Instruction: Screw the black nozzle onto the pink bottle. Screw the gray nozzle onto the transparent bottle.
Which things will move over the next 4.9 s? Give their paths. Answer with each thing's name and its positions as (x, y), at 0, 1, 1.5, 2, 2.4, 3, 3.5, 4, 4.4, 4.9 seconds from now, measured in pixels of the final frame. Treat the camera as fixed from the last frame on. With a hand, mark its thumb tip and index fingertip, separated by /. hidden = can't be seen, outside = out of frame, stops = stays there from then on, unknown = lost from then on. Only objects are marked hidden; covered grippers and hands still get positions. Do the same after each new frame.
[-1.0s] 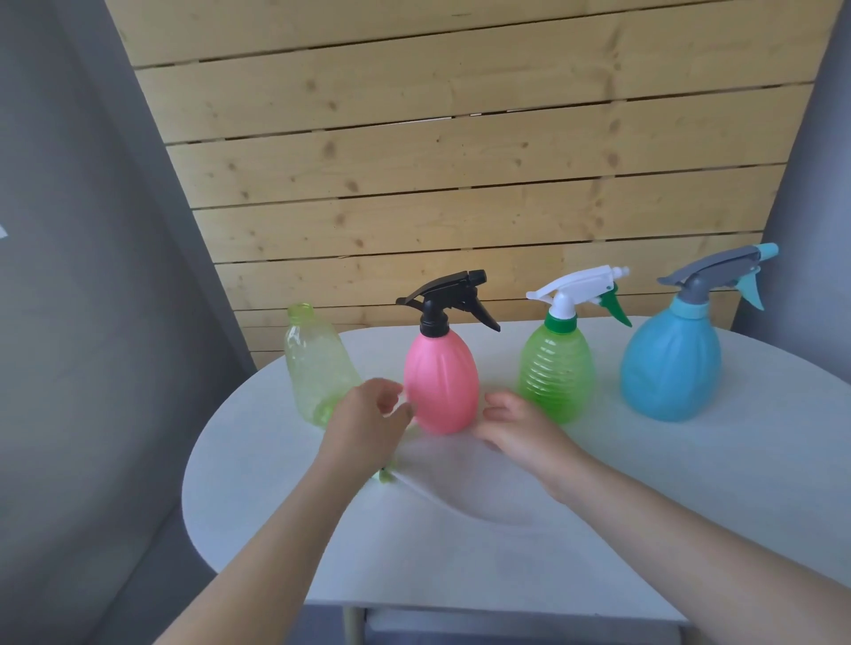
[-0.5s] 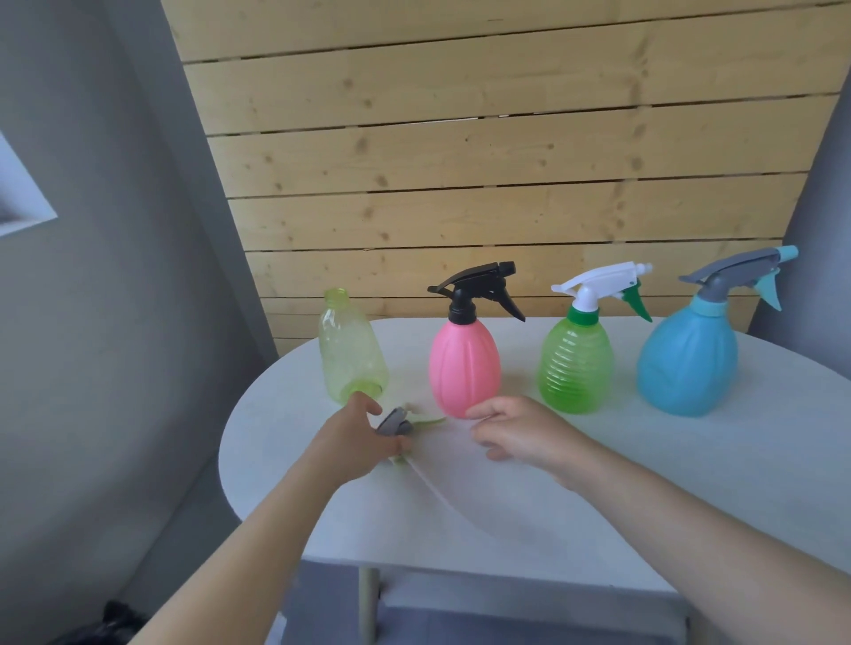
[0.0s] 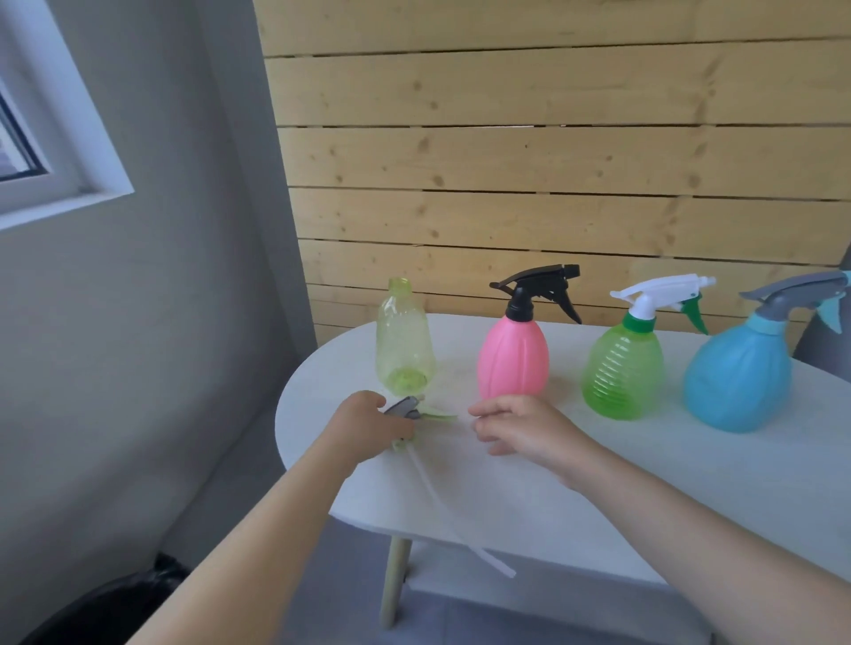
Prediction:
transparent pale green bottle: (404, 342) (400, 339) (453, 388) (657, 442) (660, 432) (642, 432) (622, 420) (622, 436) (656, 466) (664, 484)
gray spray nozzle with pale green trigger: (406, 410) (319, 370) (335, 361) (408, 319) (403, 297) (416, 305) (526, 338) (523, 345) (520, 357) (531, 363)
left hand: (408, 430)/(381, 404) (332, 383)/(316, 357) (356, 384)/(339, 360) (431, 332)/(425, 330) (424, 307)/(424, 304) (440, 319)/(427, 309) (564, 386)/(536, 352) (551, 401)/(551, 373) (552, 414)/(552, 379) (578, 413)/(576, 399)
right hand: (479, 425)/(466, 409) (375, 355)/(422, 315) (434, 417)/(454, 345) (641, 486)/(643, 389) (652, 474)/(650, 380) (642, 475)/(632, 380) (603, 459)/(610, 361) (606, 479)/(595, 389) (650, 477)/(605, 420) (649, 468)/(597, 436)

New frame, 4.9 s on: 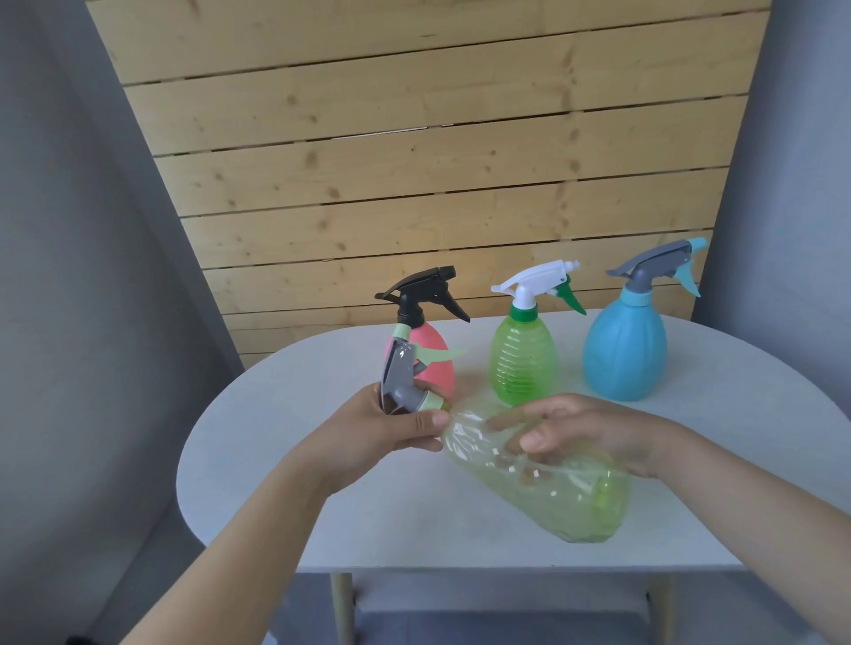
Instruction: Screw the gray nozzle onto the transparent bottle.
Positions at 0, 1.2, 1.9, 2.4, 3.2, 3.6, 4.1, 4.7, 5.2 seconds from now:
transparent pale green bottle: (535, 472) (484, 399) (486, 402) (482, 400) (474, 392) (477, 394) (481, 405) (467, 418) (367, 377)
gray spray nozzle with pale green trigger: (402, 374) (350, 363) (346, 357) (342, 356) (336, 356) (341, 355) (346, 357) (338, 347) (301, 260)
left hand: (450, 417)/(454, 401) (397, 384)/(402, 373) (389, 379)/(396, 358) (391, 376)/(397, 355) (382, 368)/(389, 359) (385, 371)/(394, 362) (386, 373)/(390, 353) (380, 381)/(387, 354) (342, 361)/(350, 349)
right hand: (516, 460)/(482, 433) (531, 381)/(507, 368) (543, 368)/(510, 395) (530, 372)/(504, 392) (505, 424)/(505, 346) (516, 396)/(506, 343) (511, 400)/(503, 363) (500, 428)/(483, 394) (377, 410)/(387, 362)

